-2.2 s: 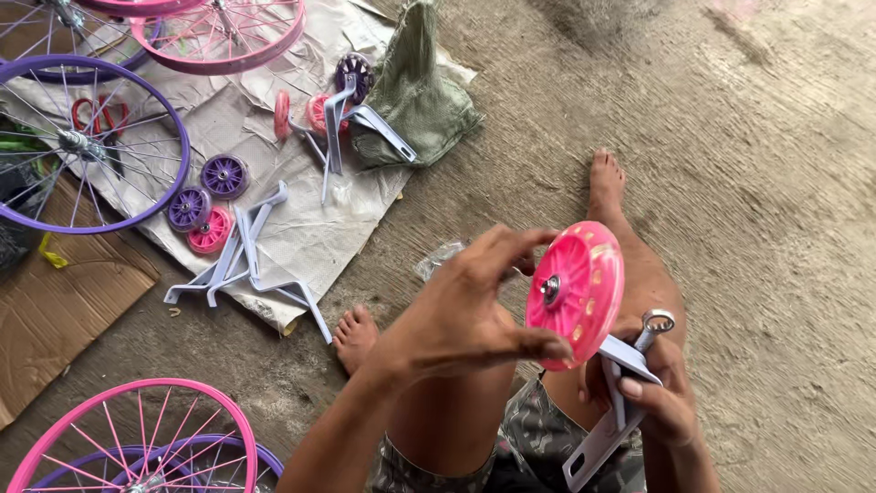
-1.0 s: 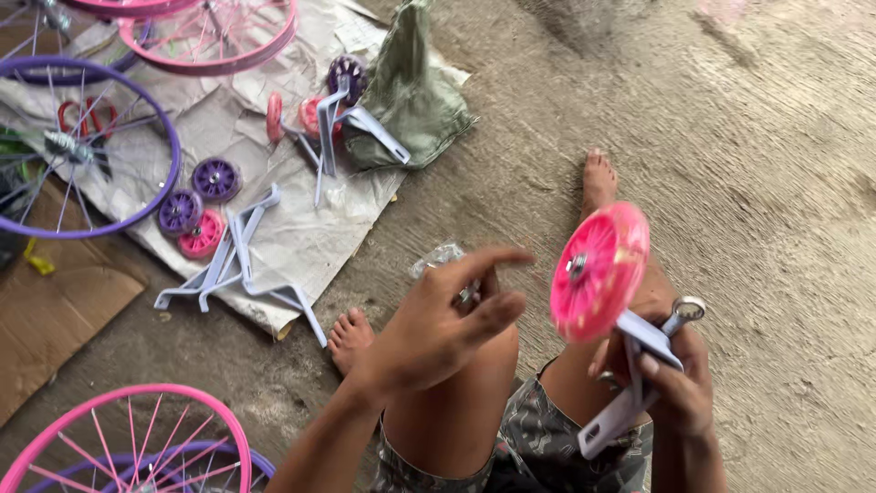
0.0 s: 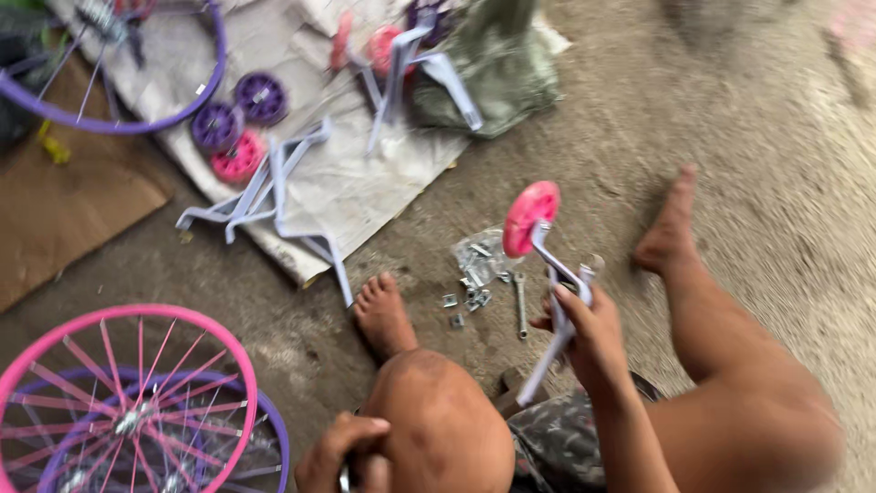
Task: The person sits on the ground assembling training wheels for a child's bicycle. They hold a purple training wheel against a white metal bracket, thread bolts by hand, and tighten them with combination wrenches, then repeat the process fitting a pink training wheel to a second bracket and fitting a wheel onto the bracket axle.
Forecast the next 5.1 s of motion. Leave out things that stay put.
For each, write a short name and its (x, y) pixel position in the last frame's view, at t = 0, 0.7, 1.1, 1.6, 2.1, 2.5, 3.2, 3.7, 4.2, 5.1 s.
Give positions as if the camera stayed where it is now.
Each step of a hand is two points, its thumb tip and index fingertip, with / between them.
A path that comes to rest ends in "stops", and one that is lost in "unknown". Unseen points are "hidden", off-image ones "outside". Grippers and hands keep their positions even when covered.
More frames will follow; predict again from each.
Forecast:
pink training wheel with attached bracket: (539, 240) (426, 60) (442, 129) stops
silver ratcheting combination wrench: (589, 274) (456, 75) (437, 300) (422, 287) (373, 256) (386, 245) stops
silver combination wrench: (344, 477) hidden hidden (242, 239) (258, 256) (262, 274) (266, 286) (296, 271) (327, 257) (327, 257)
white bent metal bracket: (290, 157) (290, 157) (290, 157) (317, 167) (317, 174) (317, 176) (314, 211) (410, 211) (374, 293) (380, 293)
left hand: (380, 441)/(382, 413) (326, 225)/(305, 223) (282, 177)/(246, 172) (307, 185)/(291, 180) (300, 196)/(285, 173) (302, 198)/(290, 192) (330, 220)/(324, 225) (391, 256)/(371, 245) (383, 260)/(393, 246) (408, 277)/(392, 259)
right hand: (557, 287)/(552, 276) (385, 72)/(397, 54) (393, 285)/(398, 268) (363, 276)/(378, 272) (316, 239)/(323, 230) (297, 248)/(313, 227) (297, 238)/(301, 233) (400, 231)/(395, 229) (395, 350)/(395, 311) (418, 248)/(431, 235)

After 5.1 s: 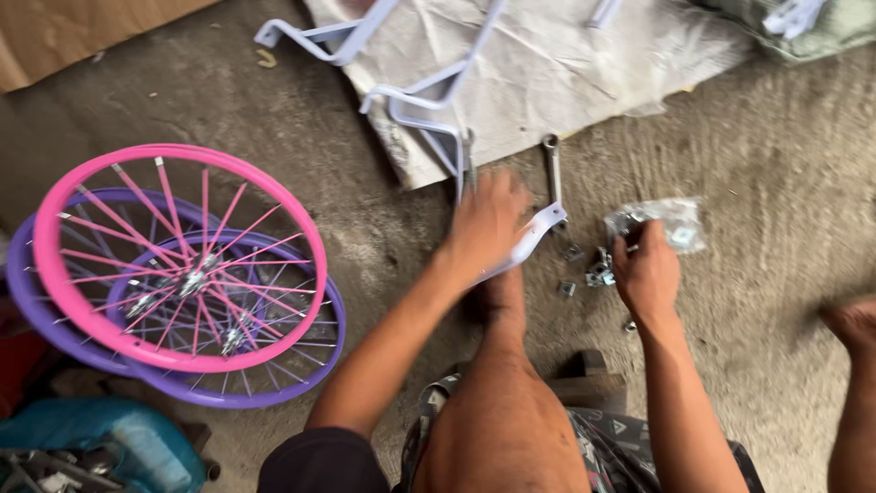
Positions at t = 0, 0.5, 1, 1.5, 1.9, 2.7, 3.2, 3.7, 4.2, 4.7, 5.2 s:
white bent metal bracket: (523, 244) (507, 239) (507, 239) (507, 239) (507, 239) (507, 239) (507, 239) (532, 223) (524, 244) (620, 411) outside
pink training wheel: hidden hidden (456, 17) (591, 240) (613, 246) (546, 256) (572, 241) (606, 243) (649, 261) (829, 428) outside
silver axle bolt: hidden (625, 235) (616, 227) hidden hidden (591, 256) (607, 258) (603, 254) (640, 260) (710, 311) (869, 450)
right hand: (593, 190)/(623, 182) (609, 167)/(618, 151) (615, 180)/(615, 161) (602, 186)/(610, 172) (639, 203)/(628, 177) (614, 267)/(630, 268) (591, 264)/(595, 233) (621, 209)/(597, 196) (670, 235)/(649, 214) (755, 351)/(776, 304) outside

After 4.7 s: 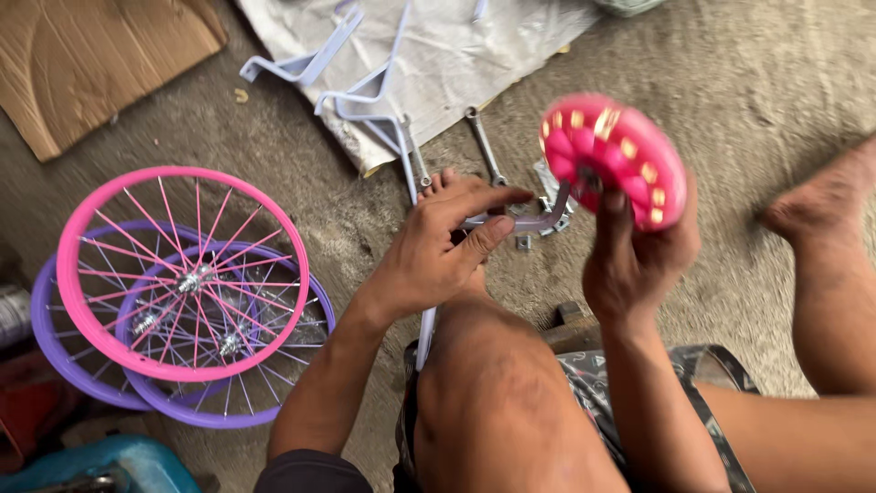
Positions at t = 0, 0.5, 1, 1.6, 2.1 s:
white bent metal bracket: (500, 223) (706, 329) (847, 422) outside outside
pink training wheel: (612, 162) (741, 195) (736, 390) (764, 396) (810, 282)
silver axle bolt: (586, 178) (694, 213) (752, 411) (815, 382) (764, 304)
left hand: (511, 235)/(520, 202) (590, 272)/(616, 201) (652, 323)/(669, 230) (674, 355)/(698, 262) (692, 381)/(770, 325)
right hand: (620, 191)/(633, 161) (733, 243)/(745, 201) (725, 423)/(763, 465) (791, 403)/(834, 415) (829, 327)/(848, 286)

